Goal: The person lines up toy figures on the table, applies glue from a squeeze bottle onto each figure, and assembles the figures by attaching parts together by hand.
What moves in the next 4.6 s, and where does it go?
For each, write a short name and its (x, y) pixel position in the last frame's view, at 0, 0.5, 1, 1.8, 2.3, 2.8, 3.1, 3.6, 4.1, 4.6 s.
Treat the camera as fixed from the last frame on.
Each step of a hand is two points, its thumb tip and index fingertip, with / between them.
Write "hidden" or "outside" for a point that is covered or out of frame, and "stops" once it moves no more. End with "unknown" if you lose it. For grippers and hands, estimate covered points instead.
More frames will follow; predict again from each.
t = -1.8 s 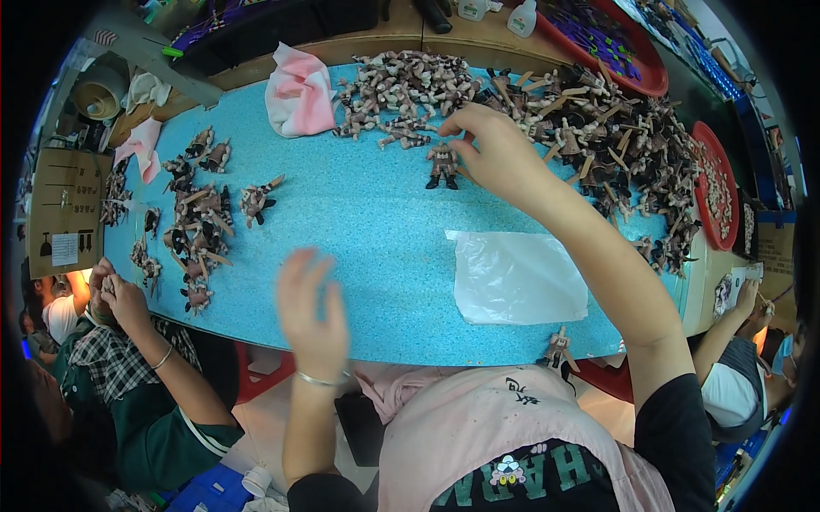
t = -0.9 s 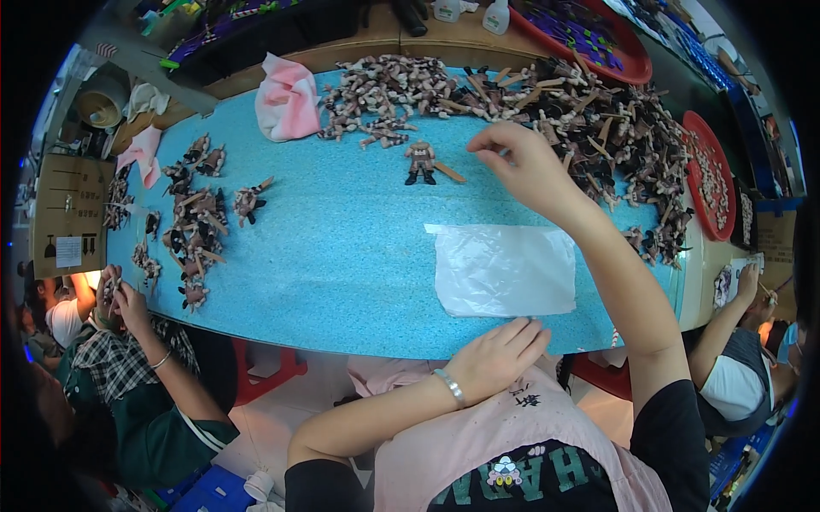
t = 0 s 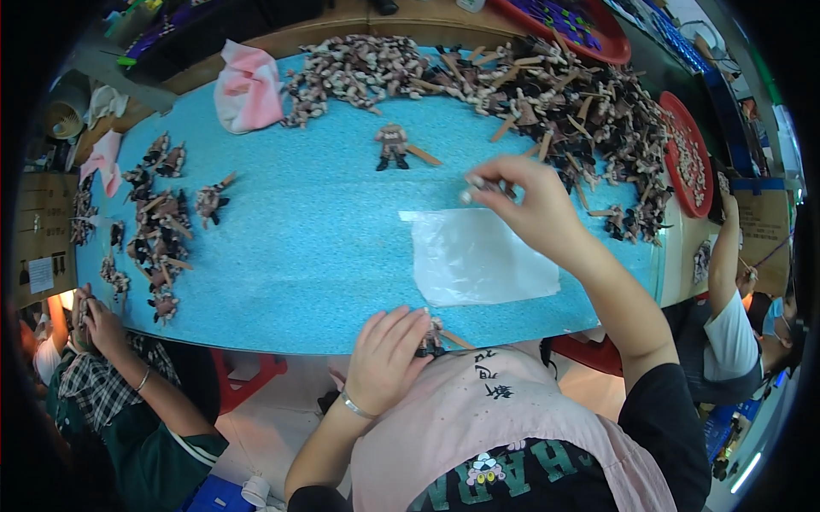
brown toy figure with sword: (429, 339) (452, 331) (453, 336) (450, 338) (450, 339) (442, 336) (436, 355) (435, 349) (426, 342) (417, 361)
small beige and brown toy limb part: (487, 188) (504, 265) (459, 327) (452, 347) (449, 347) (423, 331) (424, 344) hidden hidden hidden
left hand: (426, 357)/(427, 318) (445, 360)/(435, 308) (456, 367)/(426, 299) (456, 367)/(432, 301) (436, 346)/(438, 321) (413, 352)/(411, 331) (425, 349)/(431, 331) (457, 352)/(451, 314) (461, 351)/(451, 310) (449, 381)/(435, 336)
right hand: (475, 198)/(472, 182) (505, 269)/(498, 258) (473, 334)/(452, 315) (461, 358)/(454, 339) (460, 355)/(456, 338) (460, 338)/(456, 352) (454, 356)/(459, 371) (465, 342)/(473, 346) (463, 344)/(463, 314) (439, 357)/(418, 310)

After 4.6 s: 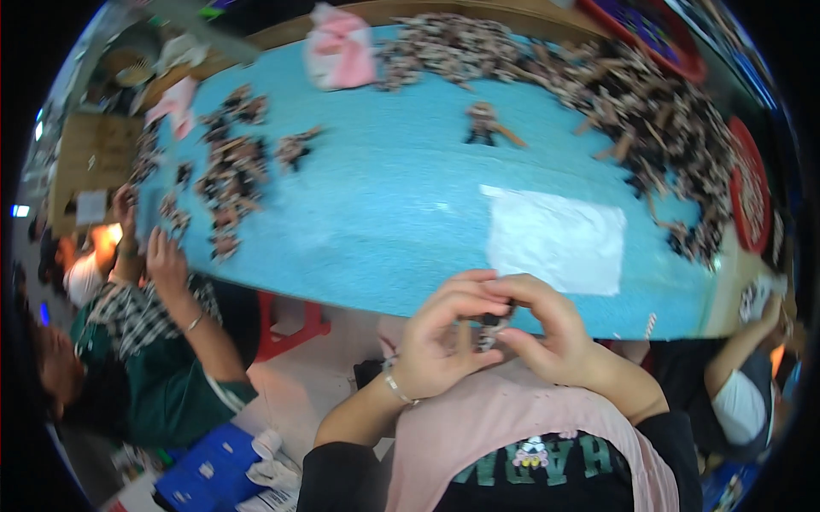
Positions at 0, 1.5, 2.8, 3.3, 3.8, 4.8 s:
brown toy figure with sword: (489, 326) (446, 304) (399, 302) (384, 265) (391, 264) (439, 283)
small beige and brown toy limb part: hidden (441, 320) (402, 323) (399, 299) (396, 276) (434, 290)
headless brown toy figure with sword: (482, 123) (485, 130) (409, 217) (362, 212) (442, 140) (437, 142)
left hand: (507, 358)/(503, 310) (449, 334)/(445, 290) (426, 322)/(402, 287) (402, 289)/(382, 268) (411, 287)/(396, 260) (440, 306)/(436, 266)
right hand: (501, 333)/(492, 282) (484, 163)/(479, 107) (426, 274)/(406, 189) (387, 248)/(368, 180) (449, 167)/(446, 121) (442, 295)/(432, 261)

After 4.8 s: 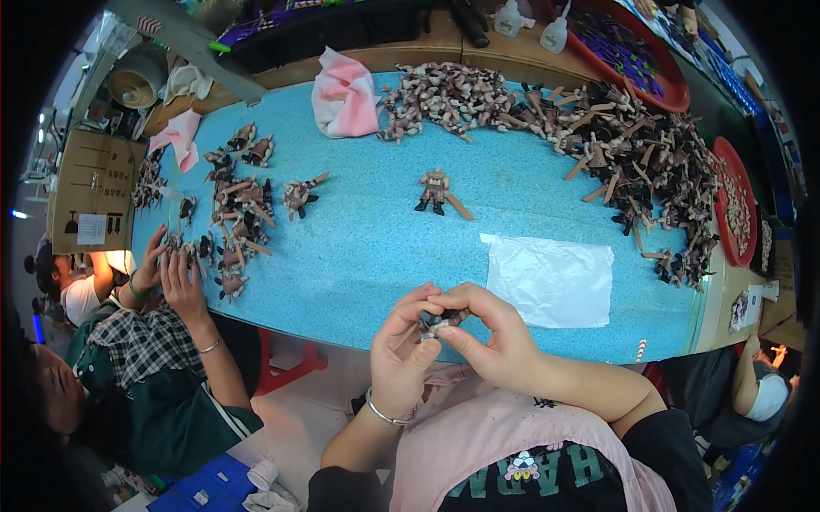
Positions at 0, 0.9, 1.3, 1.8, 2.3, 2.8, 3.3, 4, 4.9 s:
headless brown toy figure with sword: (434, 191) (446, 192) (415, 276) (423, 299) (325, 308) (329, 337) (301, 298) (285, 278) hidden
left hand: (440, 344)/(435, 307) (433, 223)/(430, 170) (410, 294)/(405, 248) (425, 320)/(391, 273) (291, 329)/(325, 272) (286, 364)/(326, 295) (314, 323)/(284, 276) (357, 304)/(342, 285) (377, 333)/(382, 317)
right hand: (442, 334)/(432, 302) (441, 377)/(438, 373) (618, 304)/(621, 282) (655, 276)/(664, 245) (566, 345)/(566, 344) (531, 354)/(527, 353) (530, 355)/(526, 352) (531, 352)/(527, 350) (550, 356)/(545, 351)

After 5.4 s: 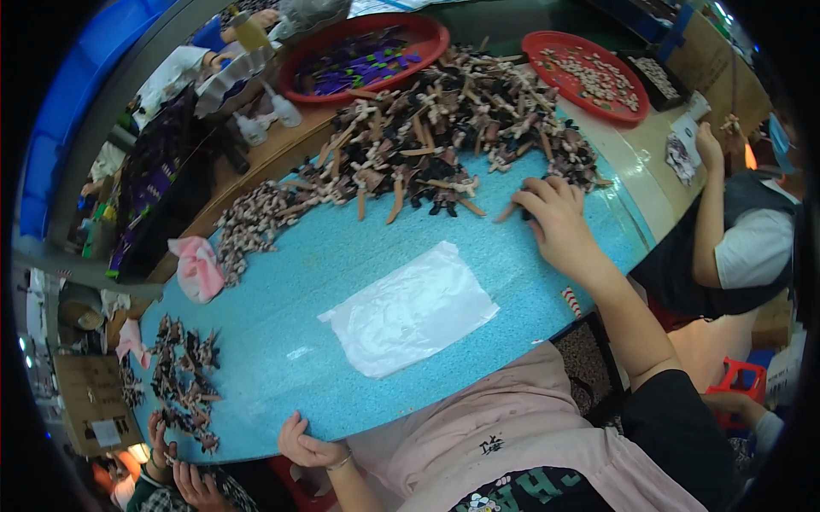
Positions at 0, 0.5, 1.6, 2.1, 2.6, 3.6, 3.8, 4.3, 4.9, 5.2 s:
brown toy figure body with sword: (530, 205) (468, 304) (405, 391) (406, 386) (402, 390) hidden hidden hidden hidden hidden
brown toy figure body with sword: hidden hidden (480, 242) (487, 267) (499, 290) (407, 350) (399, 346) hidden hidden hidden
left hand: (301, 435)/(301, 421) (311, 428)/(308, 416) (414, 404)/(395, 376) (416, 404)/(386, 369) (413, 408)/(387, 373) (396, 378)/(357, 329) (405, 388)/(363, 338) (433, 367)/(414, 331) (423, 387)/(418, 363) (436, 390)/(424, 357)
right hand: (536, 222)/(519, 198) (488, 329)/(473, 292) (490, 244)/(468, 220) (502, 285)/(478, 253) (519, 306)/(487, 273) (410, 355)/(429, 325) (405, 363)/(421, 327) (417, 372)/(423, 338) (499, 339)/(500, 316) (540, 191)/(572, 181)

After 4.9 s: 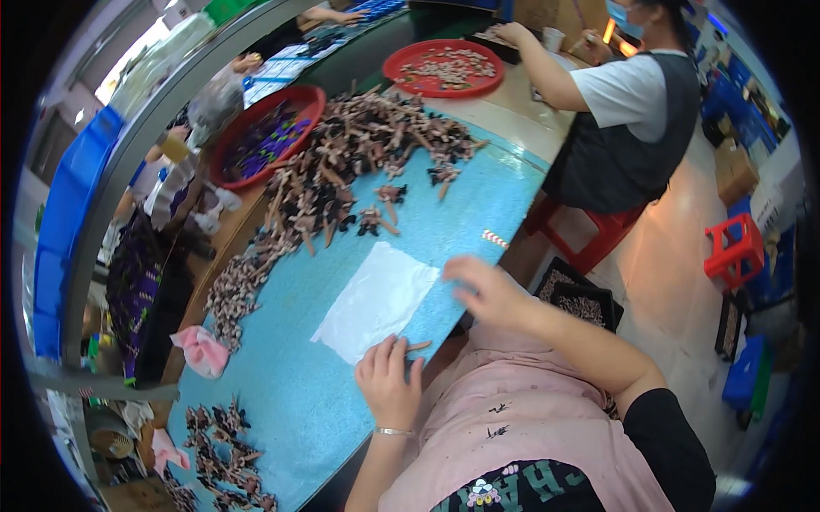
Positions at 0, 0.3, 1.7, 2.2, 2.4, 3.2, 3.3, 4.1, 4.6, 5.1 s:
brown toy figure body with sword: (443, 174) (445, 166) (411, 338) stops
brown toy figure body with sword: (372, 221) (372, 221) (372, 221) (397, 244) (425, 311) stops
brown toy figure body with sword: (391, 195) (391, 195) (391, 195) (391, 195) (391, 195) (417, 216) (443, 261) (460, 296) stops
brown toy figure body with sword: hidden hidden hidden hidden hidden hidden hidden (439, 132) (445, 199) (464, 222)
left hand: (417, 363)/(402, 342) (427, 358)/(402, 332) (416, 367)/(382, 348) (411, 366)/(382, 350) (411, 365)/(383, 349) (407, 369)/(383, 356) (409, 369)/(385, 356) (399, 372)/(382, 361) (397, 374)/(381, 363) unknown
right hand: (456, 295)/(446, 276) (439, 173)/(462, 153) (395, 217)/(373, 204) (420, 255)/(380, 237) (449, 312)/(403, 307) (434, 232)/(409, 216) (458, 274)/(435, 251) (453, 156)/(434, 158) (447, 215)/(435, 201) (479, 221)/(462, 213)

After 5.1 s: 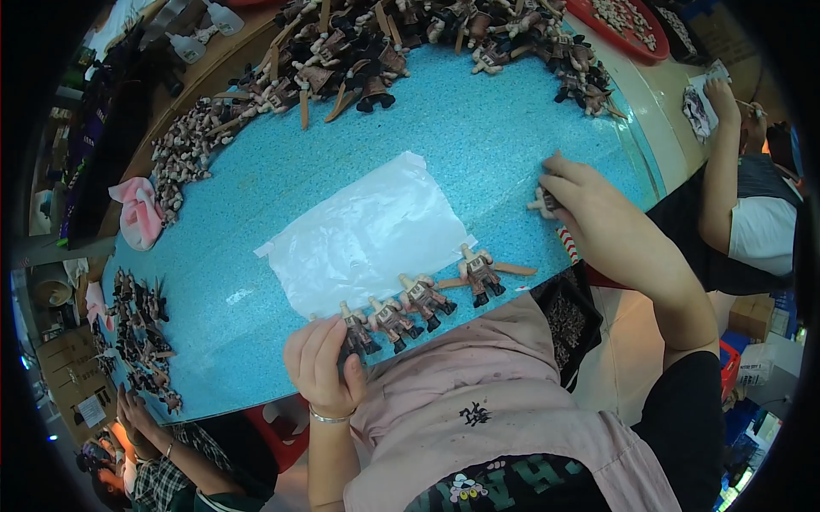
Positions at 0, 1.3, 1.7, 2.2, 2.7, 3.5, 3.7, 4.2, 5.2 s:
brown toy figure body with sword: hidden (335, 346) (321, 338) stops
brown toy figure body with sword: (356, 332) (360, 333) (354, 334) (347, 336) stops
brown toy figure body with sword: (391, 321) (391, 321) (393, 320) (375, 325) (357, 330) stops
brown toy figure body with sword: (424, 298) (424, 298) (421, 305) (398, 320) (386, 316) stops
brown toy figure body with sword: (548, 202) (515, 256) (473, 273) (461, 273) (447, 273) stops
white glue squeeze bottle: (225, 20) (225, 20) (225, 20) (225, 20) (246, 5) (354, 268) (360, 291) (362, 352) (348, 367)
right hand: (565, 211)/(549, 184) (521, 305)/(488, 238) (469, 329)/(434, 274) (444, 350)/(402, 286) (247, 24)/outside (377, 269)/(392, 218) (380, 289)/(403, 243) (380, 360)/(380, 320) (349, 373)/(343, 354)

